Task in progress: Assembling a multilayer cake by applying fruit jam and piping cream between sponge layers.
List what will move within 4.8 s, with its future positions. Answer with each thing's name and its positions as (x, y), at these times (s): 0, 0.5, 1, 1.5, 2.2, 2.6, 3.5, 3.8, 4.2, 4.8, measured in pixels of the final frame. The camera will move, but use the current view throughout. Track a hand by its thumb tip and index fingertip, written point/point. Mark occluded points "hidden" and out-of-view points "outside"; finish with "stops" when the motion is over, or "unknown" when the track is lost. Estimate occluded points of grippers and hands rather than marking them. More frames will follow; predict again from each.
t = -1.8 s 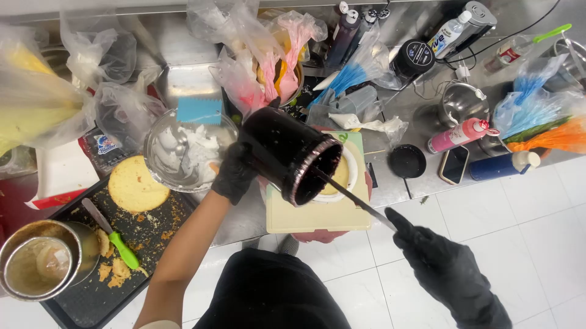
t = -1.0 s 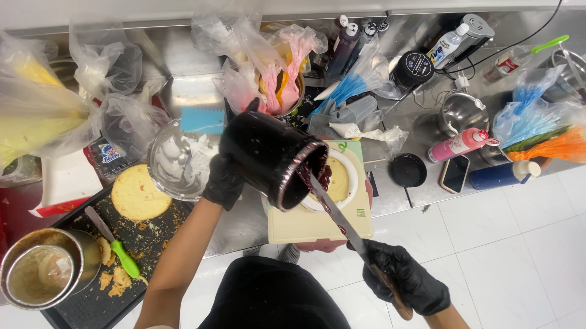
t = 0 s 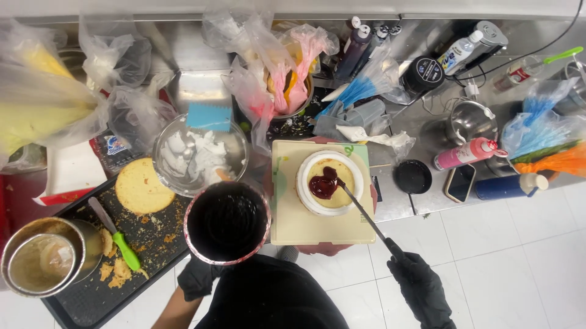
dark jam jar: (227, 224) (219, 239) (128, 257) (100, 228) (111, 242) (94, 275) (105, 275) stops
wooden-handled palette knife: (377, 230) (377, 216) (370, 208) (367, 206) (379, 206) (377, 205) (361, 200) (361, 215) (354, 219) (362, 233)
pink cake turntable: (322, 200) (322, 200) (322, 200) (322, 200) (322, 200) (322, 200) (310, 196) stops
left hand: (205, 202)/(225, 189) (220, 244)/(219, 228) (125, 277)/(146, 251) (132, 264)/(145, 248) (129, 251)/(117, 246) (134, 275)/(115, 269) (226, 212)/(255, 202) (226, 209)/(261, 200) (231, 204)/(263, 201) (233, 201)/(256, 206)
right hand: (411, 259)/(401, 253) (393, 247)/(394, 239) (390, 237)/(390, 228) (392, 241)/(392, 232) (394, 227)/(388, 211) (394, 234)/(391, 216) (380, 228)/(384, 217) (381, 239)/(388, 228) (377, 247)/(381, 234) (379, 261)/(388, 252)

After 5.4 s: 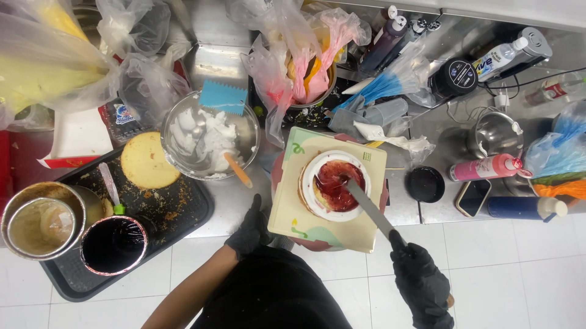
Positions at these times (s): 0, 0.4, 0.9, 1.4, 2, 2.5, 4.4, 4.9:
wooden-handled palette knife: (385, 227) (378, 231) (385, 230) (391, 226) (380, 216) (380, 213) (323, 214) (175, 198)
layered cake with cream rim: (335, 186) (338, 185) (340, 186) (341, 185) (343, 192) (337, 190) (351, 179) (351, 179)
round sponge layer: (150, 161) (150, 161) (150, 161) (150, 161) (150, 161) (150, 161) (153, 154) (64, 200)
left hand: (258, 194)/(281, 199) (249, 186)/(276, 187) (255, 191)/(277, 196) (262, 195)/(282, 195) (263, 191)/(285, 192) (258, 188)/(285, 194) (149, 144)/(143, 145) (62, 202)/(72, 179)
right hand: (395, 257)/(403, 245) (393, 259)/(396, 250) (397, 262)/(401, 256) (417, 258)/(413, 252) (407, 238)/(397, 233) (388, 244)/(394, 233) (361, 257)/(344, 251) (203, 233)/(190, 221)

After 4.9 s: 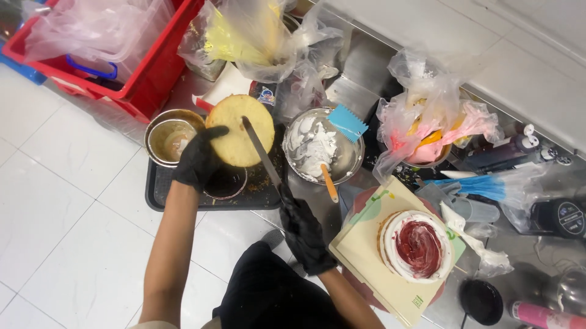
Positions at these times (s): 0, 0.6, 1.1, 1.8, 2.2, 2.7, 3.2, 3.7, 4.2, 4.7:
wooden-handled palette knife: (274, 175) (271, 194) (274, 222) (287, 215) (272, 170) (276, 172) stops
round sponge layer: (240, 131) (201, 142) (211, 149) (214, 170) (218, 171) (222, 175) (228, 171) stops
white cream piping bag: (474, 242) (474, 242) (474, 242) (474, 242) (474, 242) (474, 242) (472, 244) outside (550, 280) (491, 261)
left hand: (223, 131)/(231, 120) (191, 152)/(192, 133) (198, 165)/(200, 150) (208, 173)/(196, 160) (202, 185)/(186, 168) (180, 194)/(196, 185) (291, 247)/(295, 243) (333, 250)/(355, 256) (325, 233)/(350, 243) (319, 228)/(339, 243)
right hand: (285, 214)/(281, 198) (291, 235)/(283, 229) (304, 238)/(283, 239) (297, 243)/(292, 233) (265, 194)/(275, 173) outside/(386, 296) (485, 247)/(465, 244) outside outside/(559, 237) (474, 240)/(445, 232)

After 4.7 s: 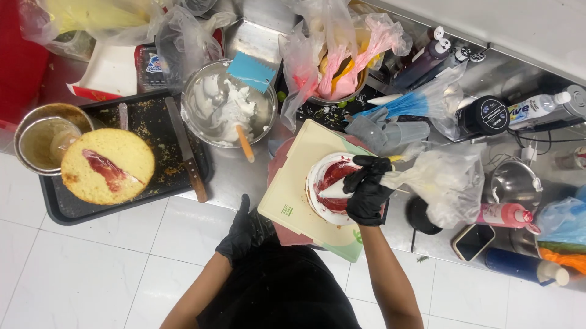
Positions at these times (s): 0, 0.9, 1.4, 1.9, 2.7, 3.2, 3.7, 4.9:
white cream piping bag: (403, 178) (424, 168) (452, 178) (476, 193) (460, 192) (399, 174) (391, 175) (422, 162)
left hand: (246, 194)/(274, 202) (259, 194)/(252, 178) (332, 176)/(329, 160) (334, 173)/(332, 168) (322, 176)/(323, 167) (302, 177)/(303, 165) (294, 180)/(292, 166) (296, 188)/(296, 172)
right hand: (384, 162)/(360, 162) (409, 146)/(388, 146) (442, 153)/(417, 152) (474, 173)/(439, 165) (415, 170)/(408, 175) (376, 154)/(358, 157) (360, 155)/(347, 158) (401, 141)/(374, 147)

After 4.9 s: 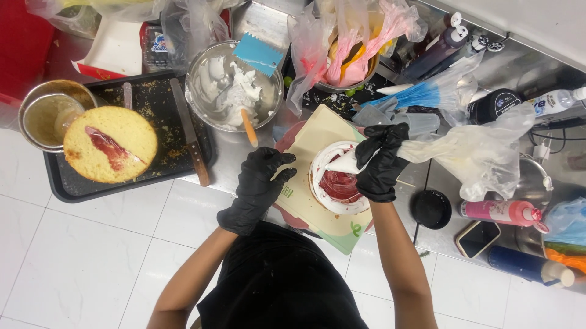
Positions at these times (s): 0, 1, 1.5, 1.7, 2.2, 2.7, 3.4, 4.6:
white cream piping bag: (421, 151) (423, 148) (448, 152) (454, 152) (446, 143) (433, 135) (416, 118) (215, 125)
left hand: (291, 174)/(291, 158) (299, 177)/(300, 159) (319, 199)/(327, 185) (306, 200)/(314, 186) (227, 201)/(212, 208) (300, 206)/(283, 213) (317, 217)/(318, 217) (183, 100)/(201, 96)
right hand: (400, 128)/(373, 135) (402, 126)/(373, 134) (435, 129)/(402, 141) (447, 132)/(412, 141) (435, 125)/(406, 137) (413, 124)/(390, 143) (421, 134)/(409, 128) (255, 128)/(256, 104)

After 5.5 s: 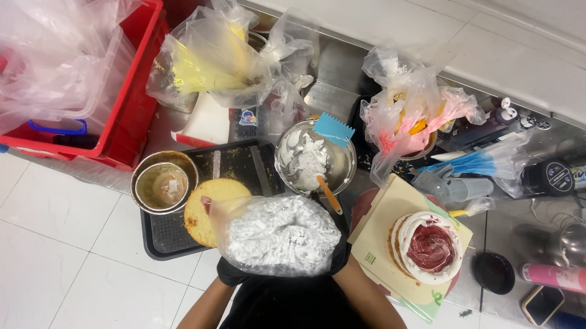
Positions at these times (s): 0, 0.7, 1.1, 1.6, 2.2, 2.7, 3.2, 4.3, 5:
white cream piping bag: (277, 234) (292, 228) (297, 209) (301, 216) (298, 190) (305, 221) (297, 199) (300, 183) (297, 178)
orange-handled spatula: (325, 189) (321, 166) (335, 160) (328, 169) (350, 204) (359, 166) (327, 182) (389, 200) (376, 210)
left hand: (238, 228)/(268, 220) (284, 237)/(289, 235) (309, 222)/(308, 221) (303, 234)/(302, 232) (313, 217)/(309, 203) (307, 214)/(303, 202) (298, 201)/(298, 194) (319, 203)/(308, 185) (311, 193)/(306, 176)
right hand: (324, 209)/(325, 196) (327, 168)/(328, 168) (345, 164)/(342, 157) (345, 170)/(346, 179) (385, 237)/(374, 213) (384, 174)/(377, 168) (340, 183)/(339, 191) (438, 234)/(409, 204) (425, 226)/(416, 238)

